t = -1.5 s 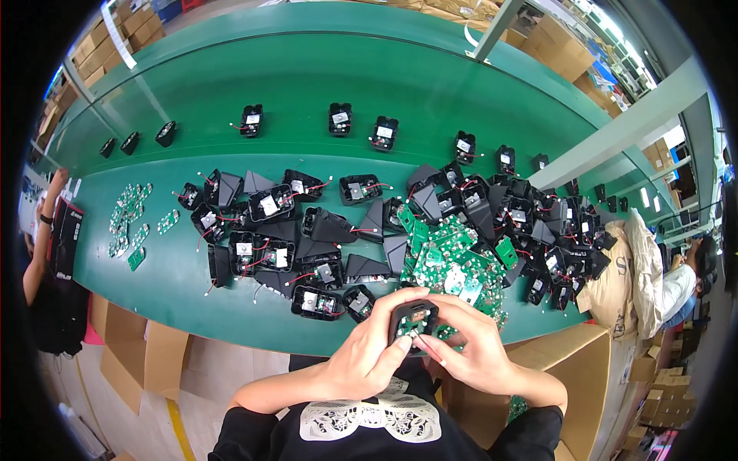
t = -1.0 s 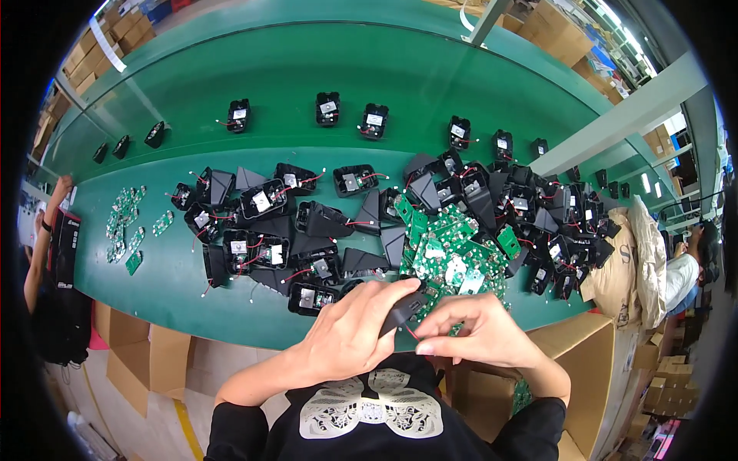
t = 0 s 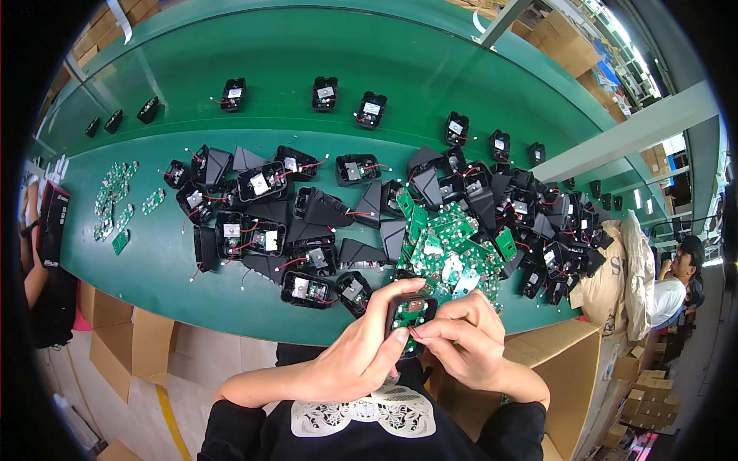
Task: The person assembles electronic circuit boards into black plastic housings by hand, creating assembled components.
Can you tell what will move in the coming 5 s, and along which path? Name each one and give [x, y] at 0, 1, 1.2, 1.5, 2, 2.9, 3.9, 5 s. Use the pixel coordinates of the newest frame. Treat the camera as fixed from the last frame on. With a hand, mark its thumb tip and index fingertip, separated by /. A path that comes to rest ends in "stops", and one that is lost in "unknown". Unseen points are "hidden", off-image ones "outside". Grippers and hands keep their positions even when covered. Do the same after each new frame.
black plastic housing with circuit board: [411, 323] [417, 319] [416, 317] [418, 323] [422, 321] [425, 328] [407, 306] [406, 328]
left hand: [404, 327]/[407, 276] [418, 343]/[414, 276] [420, 345]/[414, 285] [418, 343]/[414, 283] [421, 338]/[423, 281] [426, 351]/[424, 291] [394, 318]/[407, 261] [402, 339]/[396, 281]
right hand: [418, 336]/[421, 328] [429, 330]/[431, 324] [429, 324]/[432, 329] [430, 336]/[437, 325] [435, 329]/[438, 324] [436, 339]/[438, 334] [427, 315]/[419, 305] [417, 332]/[413, 324]

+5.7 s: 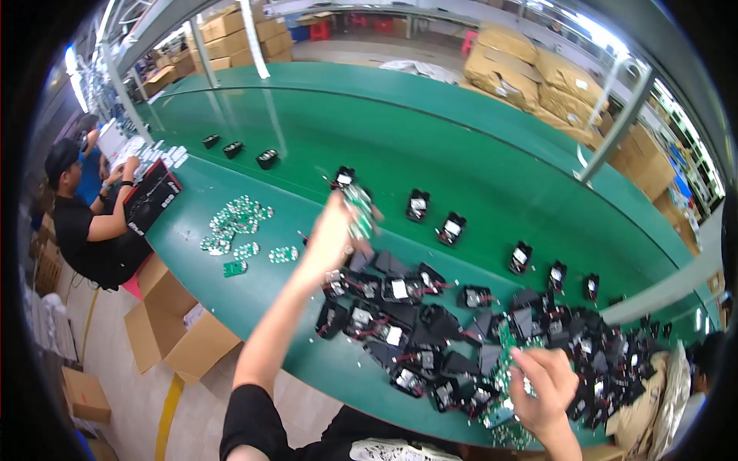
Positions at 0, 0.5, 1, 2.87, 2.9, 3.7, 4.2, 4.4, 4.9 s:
black plastic housing with circuit board: [357, 214] [295, 170] hidden [361, 216] stops
black plastic housing with red wire: [344, 179] [344, 179] [318, 178] [493, 414] stops
green circuit board: hidden hidden hidden [508, 400] [506, 400] [491, 417] stops
left hand: [360, 201]/[362, 194] [292, 166]/[285, 146] [306, 174]/[322, 170] [496, 422]/[502, 376] [498, 419]/[502, 373] [489, 417]/[497, 367] [492, 419]/[507, 373] stops
right hand: [514, 366]/[515, 349] [526, 344]/[523, 328] [514, 367]/[519, 353] [512, 424]/[518, 419] [512, 426]/[516, 422] [507, 433]/[531, 397] [493, 434]/[510, 397] [498, 429]/[511, 396] [493, 427]/[508, 397]

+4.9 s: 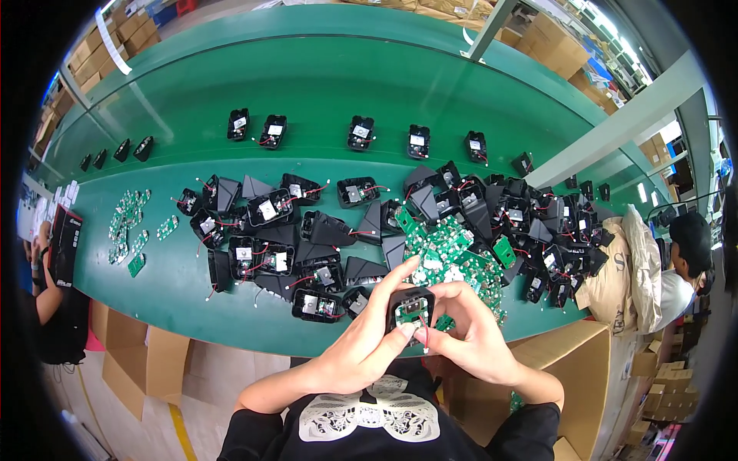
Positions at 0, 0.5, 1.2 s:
left hand: [415, 326]/[410, 257] [409, 326]/[402, 256] [399, 306]/[396, 248]
right hand: [419, 334]/[425, 294] [416, 338]/[422, 339] [419, 330]/[434, 313]

